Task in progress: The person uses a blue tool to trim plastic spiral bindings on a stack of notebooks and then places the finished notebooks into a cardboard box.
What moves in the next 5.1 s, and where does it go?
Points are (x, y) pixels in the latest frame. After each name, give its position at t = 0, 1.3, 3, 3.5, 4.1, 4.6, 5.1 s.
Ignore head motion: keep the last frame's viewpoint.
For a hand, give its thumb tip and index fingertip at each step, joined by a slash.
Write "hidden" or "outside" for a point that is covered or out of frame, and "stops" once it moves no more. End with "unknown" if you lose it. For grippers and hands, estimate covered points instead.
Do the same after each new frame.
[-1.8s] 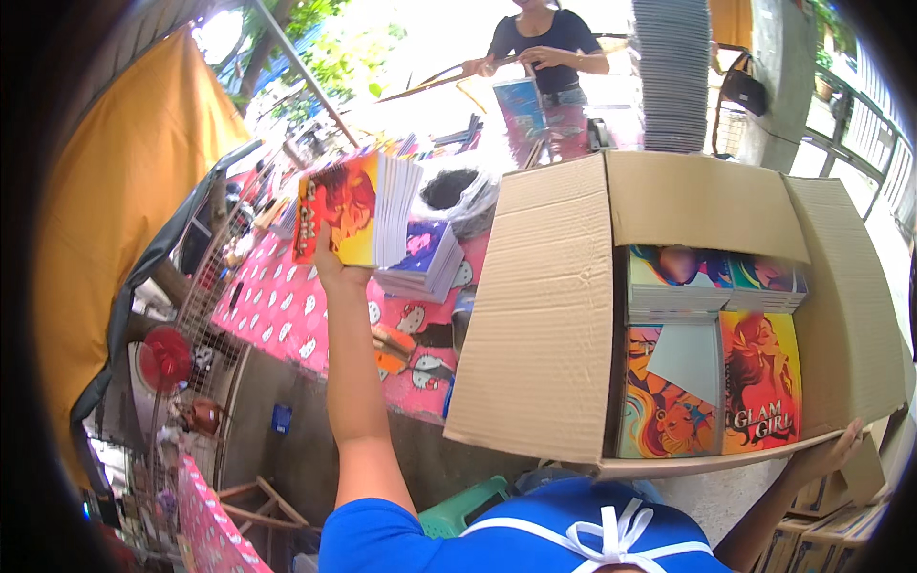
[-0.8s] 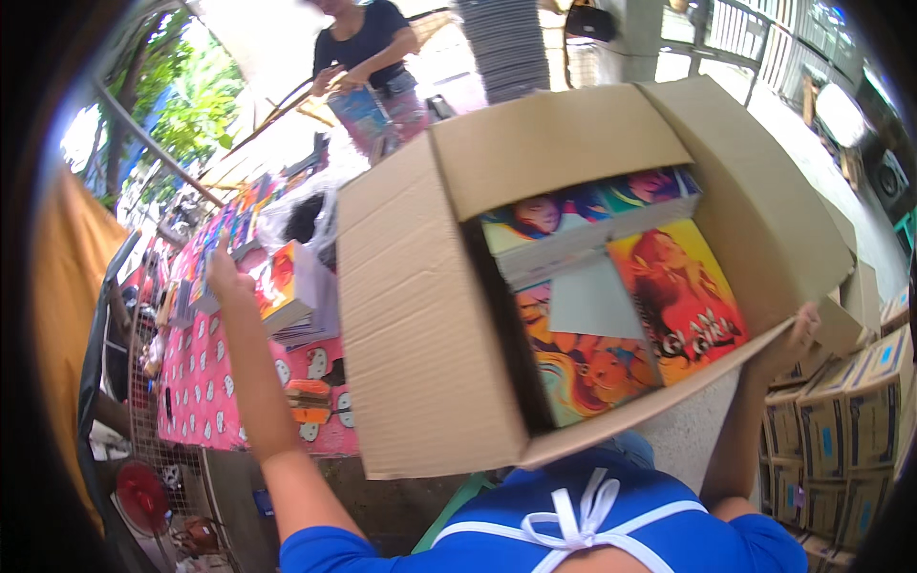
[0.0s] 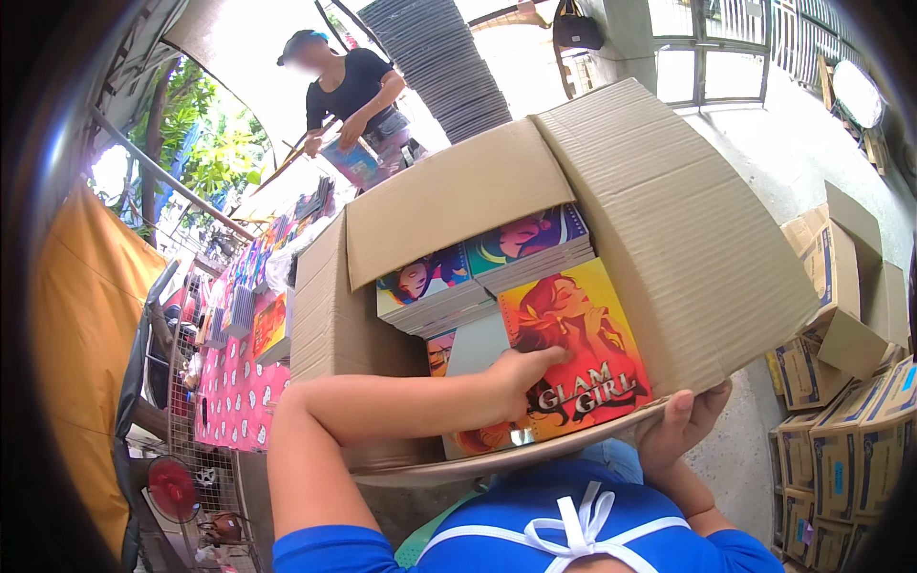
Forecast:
left hand: (568, 355)/(562, 358) (495, 392)/(497, 357) (509, 290)/(538, 327) (543, 316)/(551, 331) (565, 315)/(568, 322) (570, 316)/(571, 320) (573, 303)/(572, 310)
right hand: (684, 400)/(702, 357) (668, 411)/(688, 352) (663, 419)/(676, 362) (669, 411)/(672, 369) (701, 394)/(700, 369) (721, 379)/(708, 363) (717, 384)/(702, 366)

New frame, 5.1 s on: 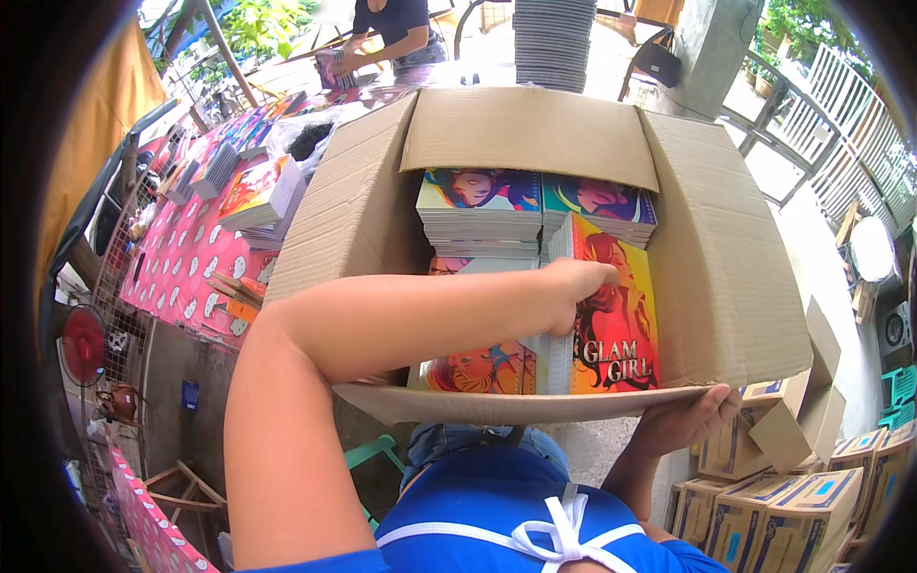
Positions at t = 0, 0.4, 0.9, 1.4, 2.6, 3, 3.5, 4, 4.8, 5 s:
stack of Glam Girl notebooks: (605, 308) (600, 314) (604, 292) hidden (261, 169) (256, 178) stops
large cardboard box: (530, 258) (535, 258) (528, 254) (448, 253) (448, 253) (448, 253) (448, 253) (454, 249) (494, 244) (543, 233)
left hand: (619, 279)/(605, 287) (589, 293)/(584, 305) (615, 268)/(605, 275) unknown
right hand: (730, 393)/(712, 378) (727, 390)/(717, 373) (722, 399)/(726, 397) unknown

